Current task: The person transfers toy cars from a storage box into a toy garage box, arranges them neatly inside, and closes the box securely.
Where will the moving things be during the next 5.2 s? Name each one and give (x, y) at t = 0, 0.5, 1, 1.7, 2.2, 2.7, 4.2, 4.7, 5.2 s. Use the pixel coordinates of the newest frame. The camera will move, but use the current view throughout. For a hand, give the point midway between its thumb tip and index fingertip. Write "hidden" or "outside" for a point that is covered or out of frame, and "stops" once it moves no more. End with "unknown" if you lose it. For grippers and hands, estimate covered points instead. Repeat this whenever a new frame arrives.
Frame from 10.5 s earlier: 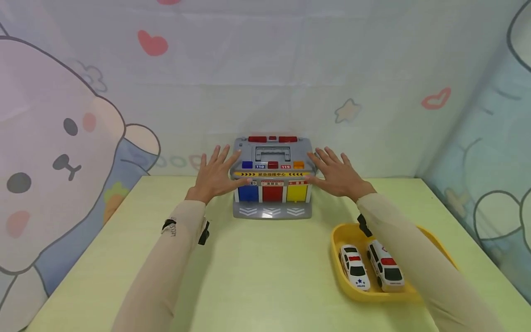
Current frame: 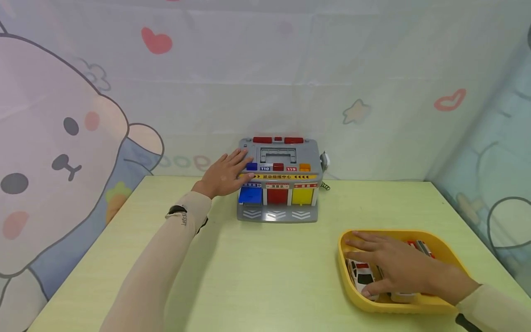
white toy police car: (362, 276) (362, 276) (363, 276) (365, 278) (364, 277) (369, 272) (333, 246) (314, 245) (298, 242)
right hand: (344, 266) (344, 272) (346, 276) (344, 279) (343, 278) (350, 276) (321, 251) (303, 248) (289, 246)

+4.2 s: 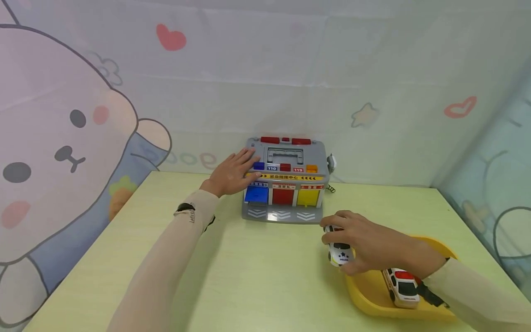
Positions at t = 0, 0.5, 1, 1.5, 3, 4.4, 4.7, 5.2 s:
white toy police car: (338, 246) (319, 244) (303, 241) (290, 238) (275, 234) (261, 222) (260, 219) (256, 216)
right hand: (325, 251) (307, 247) (293, 245) (281, 242) (266, 239) (254, 226) (254, 222) (250, 218)

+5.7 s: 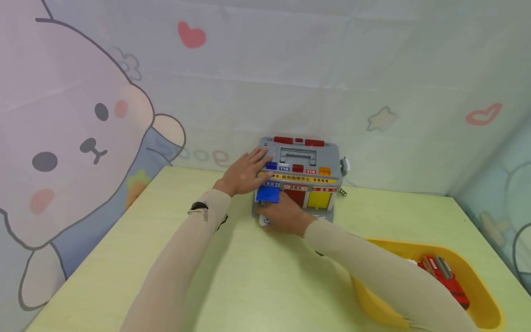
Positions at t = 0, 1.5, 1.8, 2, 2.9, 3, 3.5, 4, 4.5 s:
right hand: (258, 214) (263, 220) (264, 225) (264, 227) (268, 223) (268, 222) unknown

